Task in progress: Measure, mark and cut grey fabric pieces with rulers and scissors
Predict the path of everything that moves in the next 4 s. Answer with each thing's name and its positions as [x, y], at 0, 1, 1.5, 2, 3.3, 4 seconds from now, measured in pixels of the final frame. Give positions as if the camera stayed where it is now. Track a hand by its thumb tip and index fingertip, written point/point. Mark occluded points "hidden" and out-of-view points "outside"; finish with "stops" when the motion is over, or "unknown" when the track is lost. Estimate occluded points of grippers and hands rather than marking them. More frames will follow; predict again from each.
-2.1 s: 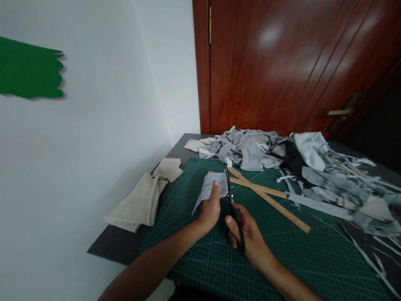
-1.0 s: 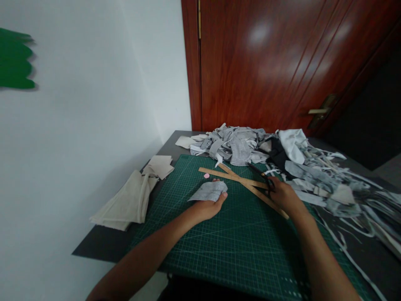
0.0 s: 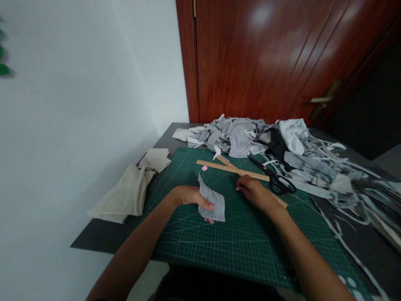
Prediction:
wide grey fabric piece: [212, 202] [214, 211] [213, 212] [221, 183] [223, 188] [222, 183]
left hand: [215, 209]/[216, 219] [210, 217]/[211, 223] [213, 210]/[216, 214] [209, 170]/[209, 173] [224, 180]/[220, 186] [223, 177]/[222, 179]

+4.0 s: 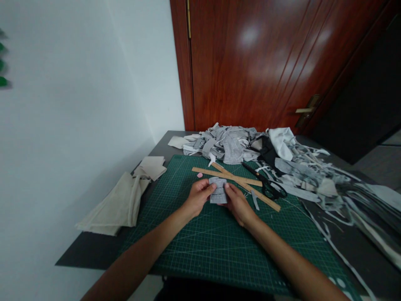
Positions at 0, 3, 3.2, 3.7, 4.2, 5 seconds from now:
long grey fabric strip: hidden [201, 144] [195, 151] [190, 166] [210, 196] [215, 195]
left hand: [218, 185]/[217, 186] [216, 184]/[216, 195] [209, 178]/[214, 186] [178, 168]/[199, 165] [208, 190]/[206, 181] [228, 217]/[229, 198]
right hand: [226, 183]/[217, 185] [195, 155]/[196, 150] [199, 145]/[198, 146] [203, 163]/[200, 157] [222, 193]/[220, 191] [238, 182]/[235, 179]

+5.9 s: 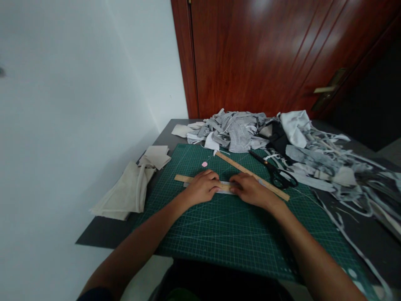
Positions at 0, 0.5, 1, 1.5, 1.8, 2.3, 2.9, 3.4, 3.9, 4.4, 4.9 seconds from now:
small grey fabric offcut: hidden hidden hidden [275, 195] [276, 193] [279, 191] [283, 187] stops
left hand: [219, 188]/[220, 187] [224, 190]/[221, 189] [223, 193]/[219, 189] [223, 192]/[219, 188] [224, 192]/[221, 188] [224, 194]/[222, 190] [214, 188]/[220, 191] [202, 187]/[205, 186] [200, 189]/[202, 186] [201, 189]/[202, 187] [201, 196]/[203, 188]
right hand: [234, 185]/[230, 184] [247, 178]/[244, 175] [256, 192]/[249, 187] [271, 187]/[267, 188] [257, 178]/[255, 180] [249, 192]/[243, 190] [243, 191]/[243, 193] [242, 194]/[242, 195] stops

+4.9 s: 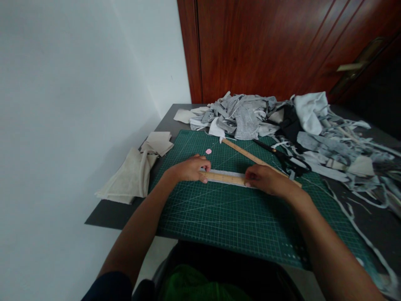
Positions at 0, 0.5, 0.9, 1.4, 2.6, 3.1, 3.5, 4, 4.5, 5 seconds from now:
left hand: [204, 183]/[206, 175] [205, 181]/[206, 175] [237, 188]/[238, 179] [232, 183]/[238, 181] [233, 185]/[233, 182] [233, 184]/[233, 185] [233, 184]/[234, 183] [233, 183]/[235, 183] [223, 181]/[229, 182] [219, 181]/[227, 181]
right hand: [248, 183]/[247, 184] [252, 183]/[245, 182] [252, 182]/[245, 181] [250, 170]/[250, 175] [261, 165]/[260, 164] [256, 161]/[248, 156] [262, 160]/[255, 154] [250, 166]/[245, 166] [240, 184]/[236, 183] [241, 184]/[237, 183]

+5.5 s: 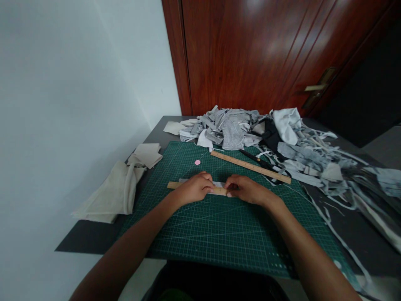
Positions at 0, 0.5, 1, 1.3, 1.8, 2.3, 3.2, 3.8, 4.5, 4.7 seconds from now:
wooden ruler: [216, 191] [216, 191] [215, 191] [219, 192] [223, 193] [226, 194] [220, 192] stops
pink tailor's chalk: [197, 162] [197, 162] [197, 162] [197, 162] [197, 162] [197, 162] [198, 164] [210, 172] [223, 181] [245, 162]
left hand: [211, 189]/[214, 194] [212, 189]/[214, 192] [213, 189]/[214, 193] [218, 198]/[214, 195] [222, 196]/[215, 194] [224, 196]/[216, 193] [204, 175]/[204, 168] [211, 173]/[212, 171] [223, 179]/[218, 168] [224, 187]/[225, 179]
right hand: [229, 194]/[225, 193] [233, 185]/[228, 186] [231, 190]/[227, 189] [231, 195]/[228, 194] [239, 197]/[240, 197] [242, 198]/[241, 196] [230, 194]/[228, 195] [231, 193]/[227, 193] [221, 182]/[221, 181] [239, 164]/[241, 162]

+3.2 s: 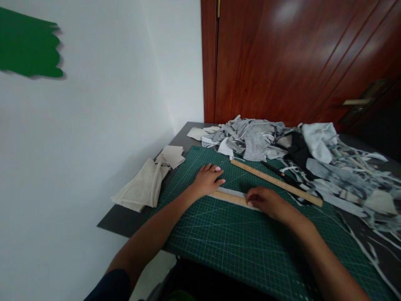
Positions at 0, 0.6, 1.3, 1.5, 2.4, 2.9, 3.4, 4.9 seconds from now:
pink tailor's chalk: [218, 169] [230, 178] [244, 189] [269, 173] [264, 200] stops
left hand: [223, 181]/[224, 174] [232, 179]/[233, 177] [244, 187]/[239, 175] [244, 196]/[246, 188] [245, 205]/[248, 205] [245, 206]/[247, 206] [246, 206]/[247, 206] [243, 203]/[247, 205]
right hand: [250, 203]/[247, 204] [251, 203]/[246, 203] [242, 190]/[242, 189] [263, 174]/[264, 173] [255, 211]/[257, 207] [258, 213]/[262, 206] [258, 213]/[262, 205] [257, 211]/[260, 204]

